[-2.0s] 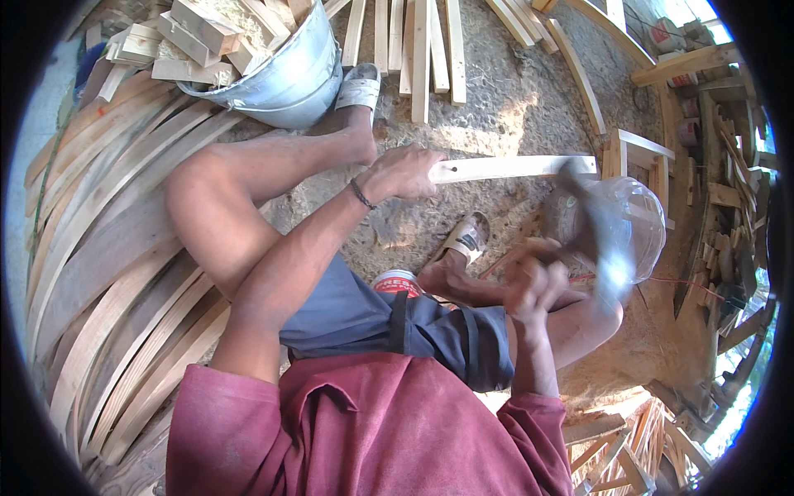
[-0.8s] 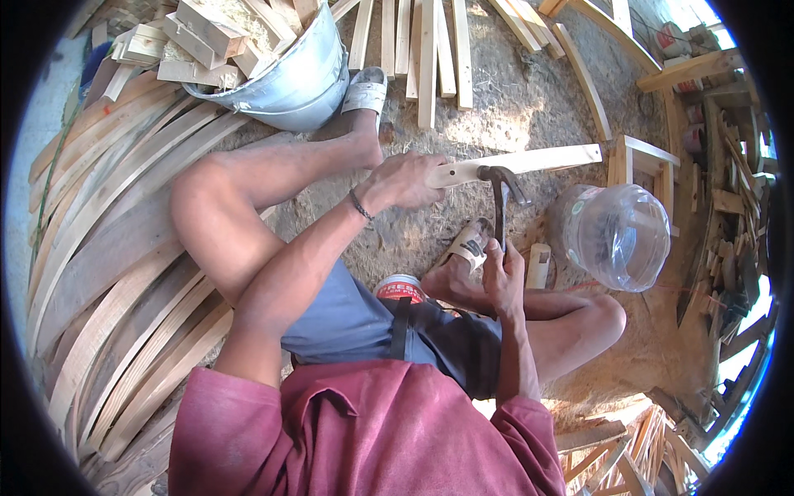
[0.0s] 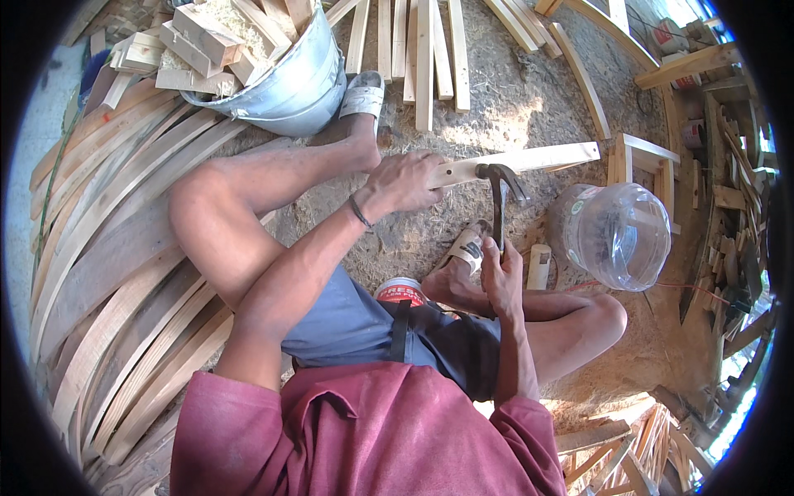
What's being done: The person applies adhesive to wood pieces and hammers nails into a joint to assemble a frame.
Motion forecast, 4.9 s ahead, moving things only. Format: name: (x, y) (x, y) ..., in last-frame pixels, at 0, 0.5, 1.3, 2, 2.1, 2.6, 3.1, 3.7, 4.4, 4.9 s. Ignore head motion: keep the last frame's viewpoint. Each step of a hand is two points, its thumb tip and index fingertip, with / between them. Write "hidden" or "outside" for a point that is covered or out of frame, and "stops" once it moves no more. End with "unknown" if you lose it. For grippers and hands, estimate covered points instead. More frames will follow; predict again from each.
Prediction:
claw hammer: (499, 205) (494, 203) (493, 202) (533, 201) (566, 206) (641, 258) (622, 247) (493, 213) (495, 211) (692, 336)
curved wooden frame piece with joined legs: (509, 162) (512, 167) (516, 172) stops
left hand: (445, 192)/(435, 169) (446, 193)/(441, 168) (455, 192)/(461, 162) (453, 198)/(455, 167) (453, 198)/(456, 166) (445, 192)/(451, 161) (439, 187)/(441, 154) (442, 195)/(433, 170) stops
right hand: (487, 237)/(482, 249) (485, 239)/(480, 251) (482, 237)/(480, 253) (517, 238)/(506, 242) (543, 240)/(529, 241) (621, 268)/(601, 261) (601, 262)/(581, 262) (487, 247)/(490, 257) (491, 246)/(498, 259) (646, 351)/(628, 293)

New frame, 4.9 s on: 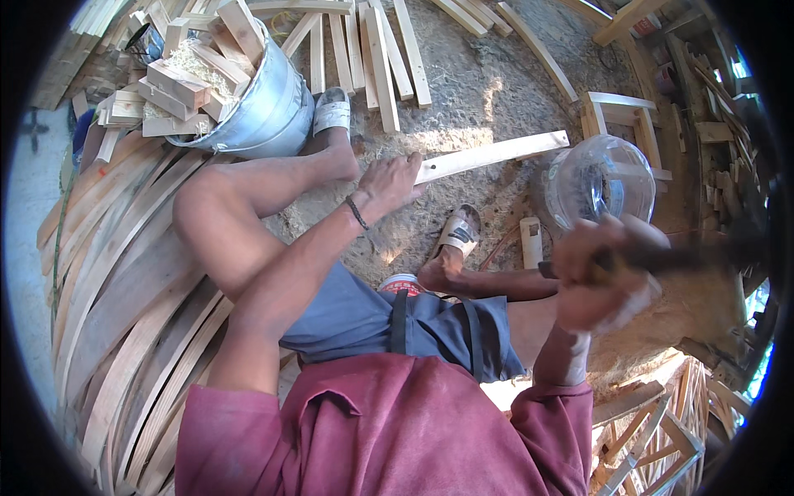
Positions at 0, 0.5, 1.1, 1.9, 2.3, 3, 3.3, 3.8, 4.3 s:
claw hammer: (676, 257) (640, 162) (654, 216) (492, 190) (472, 187) (466, 199) (623, 235) (565, 270) (479, 276)
curved wooden frame piece with joined legs: (484, 155) (483, 160) (483, 160) (500, 163) (496, 160) (489, 160) (487, 157) (471, 135) (471, 130)
left hand: (422, 187)/(409, 164) (422, 189)/(412, 166) (422, 189)/(411, 167) (427, 184)/(418, 155) (432, 189)/(421, 166) (428, 188)/(421, 163) (431, 183)/(437, 152) (425, 177)/(425, 145) (403, 177)/(403, 149)
right hand: (625, 283)/(591, 227) (576, 222)/(553, 210) (551, 232)/(534, 222) (488, 215)/(487, 218) (491, 221)/(491, 222) (477, 231)/(487, 232) (597, 279)/(599, 269) (547, 287)/(545, 293) (484, 290)/(490, 291)

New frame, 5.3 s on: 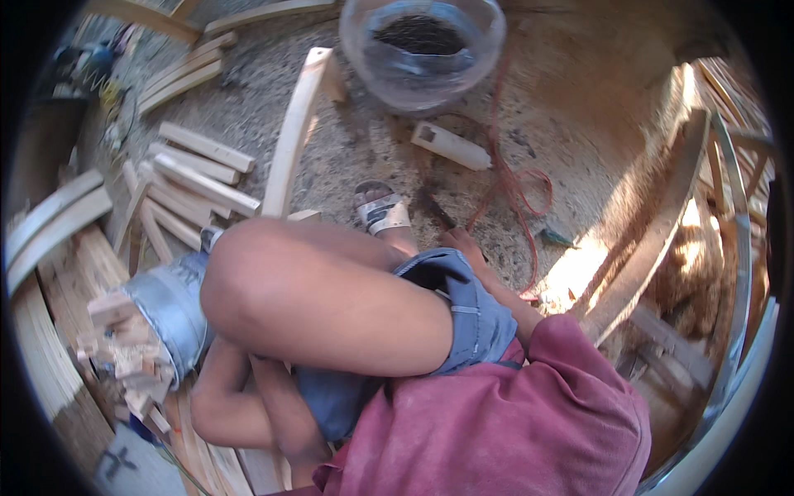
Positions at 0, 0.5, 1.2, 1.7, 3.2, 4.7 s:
claw hammer: (437, 211) hidden hidden hidden (431, 127) (147, 456)
curved wooden frame piece with joined legs: (290, 143) (310, 170) (310, 170) (310, 170) (313, 144) (316, 149)
long dark nail: hidden hidden (333, 291) (333, 292) hidden (276, 230)
left hand: (316, 298)/(308, 273) (242, 270)/(242, 262) (329, 302)/(325, 299) (329, 302)/(327, 297) (267, 237)/(265, 234) (271, 252)/(264, 245)
right hand: (443, 251)/(440, 237) (437, 222)/(433, 206) (397, 244)/(393, 231) (412, 239)/(411, 224) (432, 209)/(433, 211) (259, 382)/(228, 313)

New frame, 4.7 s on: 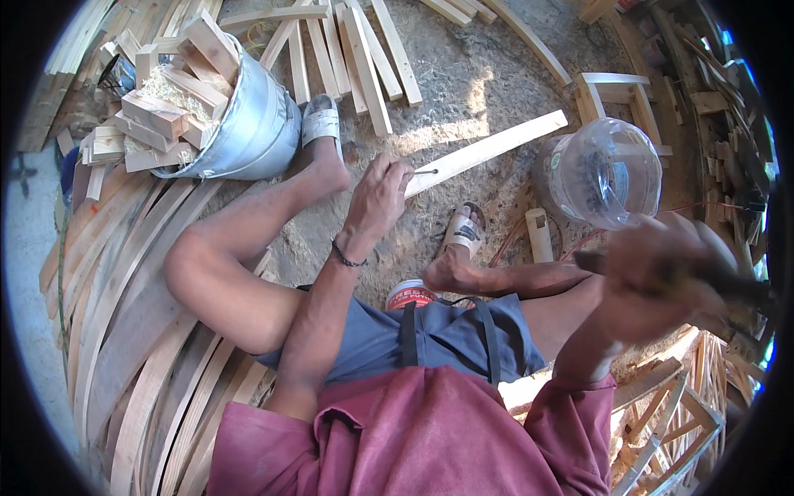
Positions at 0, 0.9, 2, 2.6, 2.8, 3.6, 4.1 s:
claw hammer: (720, 283) (579, 200) (551, 212) (540, 197) (538, 188) (670, 283) (617, 168)
curved wooden frame piece with joined legs: (478, 153) (495, 139) (375, 197) (372, 194) stops
long dark nail: (426, 172) hidden (495, 163) (491, 157) stops
left hand: (406, 180)/(408, 171) (468, 126)/(461, 119) (489, 165)/(485, 159) (481, 162)/(478, 157) stops
right hand: (665, 288)/(630, 244) (569, 221)/(549, 228) (541, 230)/(526, 241) (530, 220)/(522, 235) (531, 212)/(525, 226) (621, 256)/(610, 226) (597, 206)/(579, 214)

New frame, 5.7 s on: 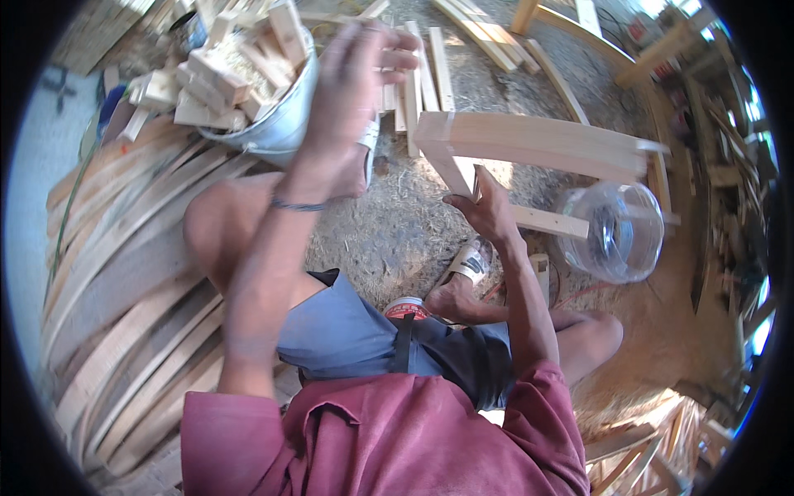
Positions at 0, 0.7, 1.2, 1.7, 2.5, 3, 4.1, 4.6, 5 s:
curved wooden frame piece with joined legs: (496, 155) (459, 196) (468, 200) (479, 203) (482, 197) (491, 204) (464, 203) stops
long dark nail: hidden (287, 113) (322, 122) (364, 128) (373, 129) (366, 134) (436, 240) (453, 225) (457, 229)
left hand: (373, 25)/(402, 46) (267, 125)/(286, 138) (292, 134)/(308, 143) (335, 140)/(343, 152) (342, 142)/(349, 152) (340, 148)/(343, 148) (417, 239)/(425, 226) (439, 234)/(438, 223) (435, 242)/(432, 232)
right hand: (444, 200)/(460, 166) (432, 193)/(436, 173) (462, 202)/(459, 187) (468, 205)/(470, 188) (469, 197)/(466, 188) (468, 200)/(471, 181) (455, 253)/(456, 231) (470, 234)/(497, 222) (477, 238)/(495, 222)

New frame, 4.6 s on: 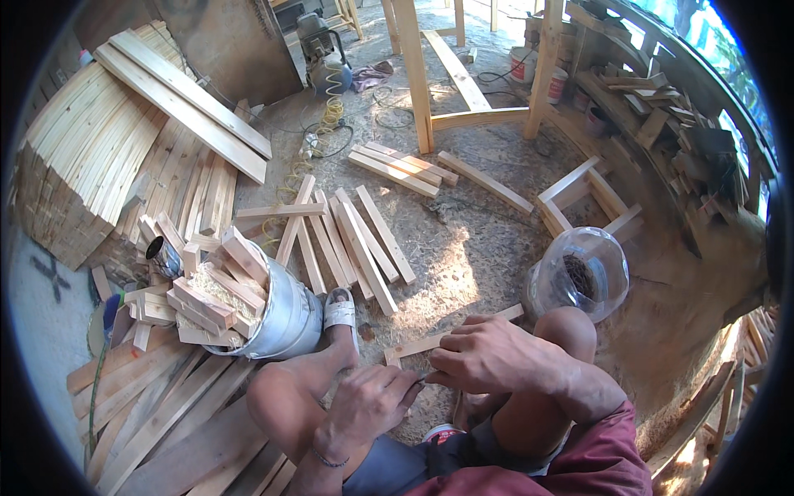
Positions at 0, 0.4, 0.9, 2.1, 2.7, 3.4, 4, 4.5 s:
left hand: (417, 386)/(412, 380) (418, 391)/(412, 385) (417, 390)/(407, 387) (412, 388)/(408, 383) (411, 390)/(408, 386) (397, 400)/(394, 386) stops
right hand: (434, 382)/(451, 364) (443, 380)/(453, 362) (449, 371)/(444, 359) (447, 373)/(446, 358) (449, 376)/(443, 359) (453, 366)/(446, 348) (456, 364)/(453, 349) (458, 365)/(457, 347)

